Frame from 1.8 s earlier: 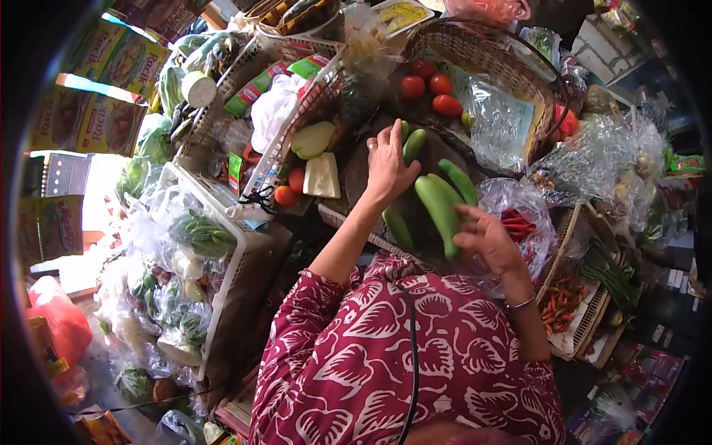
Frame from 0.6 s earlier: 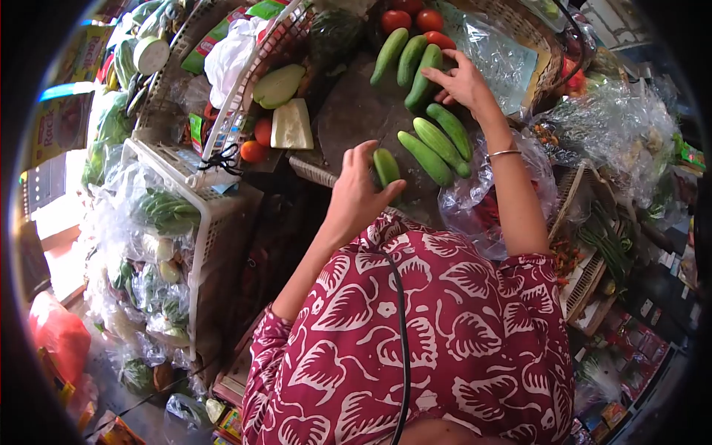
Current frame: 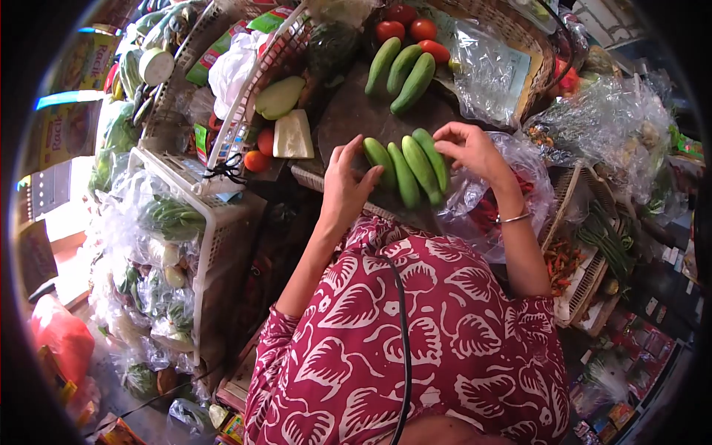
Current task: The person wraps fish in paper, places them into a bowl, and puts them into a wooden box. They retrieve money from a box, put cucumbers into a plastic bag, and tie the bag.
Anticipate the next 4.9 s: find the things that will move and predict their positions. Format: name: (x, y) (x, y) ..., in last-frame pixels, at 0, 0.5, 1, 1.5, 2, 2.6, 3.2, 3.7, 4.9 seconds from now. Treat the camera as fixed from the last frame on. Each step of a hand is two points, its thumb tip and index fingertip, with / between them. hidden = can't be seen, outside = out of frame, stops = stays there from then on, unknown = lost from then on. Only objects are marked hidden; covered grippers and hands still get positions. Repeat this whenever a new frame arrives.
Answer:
clear plastic bag: (487, 72) (487, 72) (487, 72) (487, 72) (487, 72) (487, 72) (487, 72) (322, 165) (265, 350)
left hand: (378, 167)/(362, 135) (363, 169)/(357, 144) (349, 159)/(347, 143) (353, 143)/(350, 129) (351, 110)/(342, 88) (354, 91)/(362, 73) (319, 123)/(322, 104) (307, 202)/(295, 182) (220, 302)/(220, 288)
right hand: (437, 140)/(437, 139) (442, 136)/(440, 135) (401, 49)/(415, 39) (413, 47)/(405, 27) (410, 83)/(424, 59) (416, 68)/(427, 53) (475, 103)/(474, 71) (364, 170)/(346, 156) (328, 294)/(324, 286)

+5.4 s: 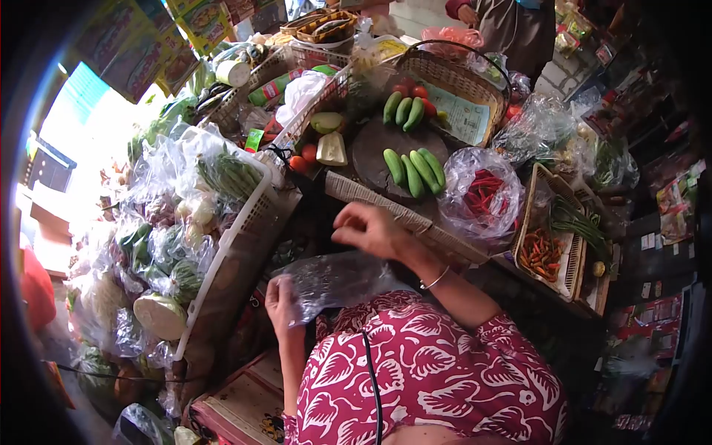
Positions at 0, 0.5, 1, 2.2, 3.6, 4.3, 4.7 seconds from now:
dark green cucumber: (415, 115) (415, 115) (415, 115) (399, 115) hidden hidden hidden
clear plastic bag: (332, 280) (323, 280) (333, 283) (327, 214) (327, 223) (320, 215) (327, 209)
left hand: (285, 276)/(290, 276) (298, 269)/(297, 267) (308, 284)/(313, 274) (312, 236)/(308, 207) (322, 237)/(315, 198) (315, 237)/(302, 198) (299, 230)/(272, 200)
right hand: (340, 238)/(342, 226) (335, 259)/(334, 246) (346, 256)/(341, 248) (397, 97)/(405, 80) (372, 97)/(381, 90) (338, 185)/(325, 175) (322, 181)/(314, 191)

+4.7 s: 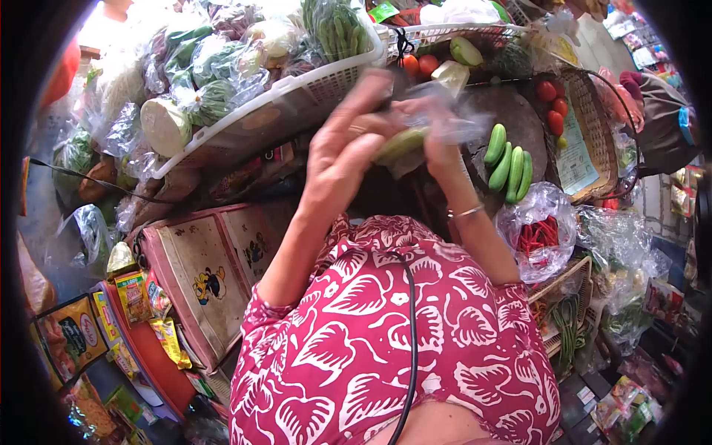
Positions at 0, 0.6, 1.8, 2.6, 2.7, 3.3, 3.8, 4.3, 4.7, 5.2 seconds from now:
clear plastic bag: (417, 136) (438, 157) (490, 127) (572, 185) (570, 187) (535, 101) outside hidden hidden hidden
left hand: (379, 139)/(371, 83) (384, 183)/(410, 131) (412, 76)/(416, 93) (567, 145)/(580, 133) (566, 146)/(580, 132) (520, 58)/(529, 59) outside (279, 22)/(285, 12) (457, 78)/(461, 72) (494, 94)/(495, 92)
right hand: (432, 104)/(416, 106) (422, 136)/(407, 133) (434, 96)/(436, 91) (575, 137)/(587, 141) (576, 138)/(584, 140) (536, 126)/(538, 57) outside outside (566, 124)/(563, 120) (508, 393)/(508, 388)

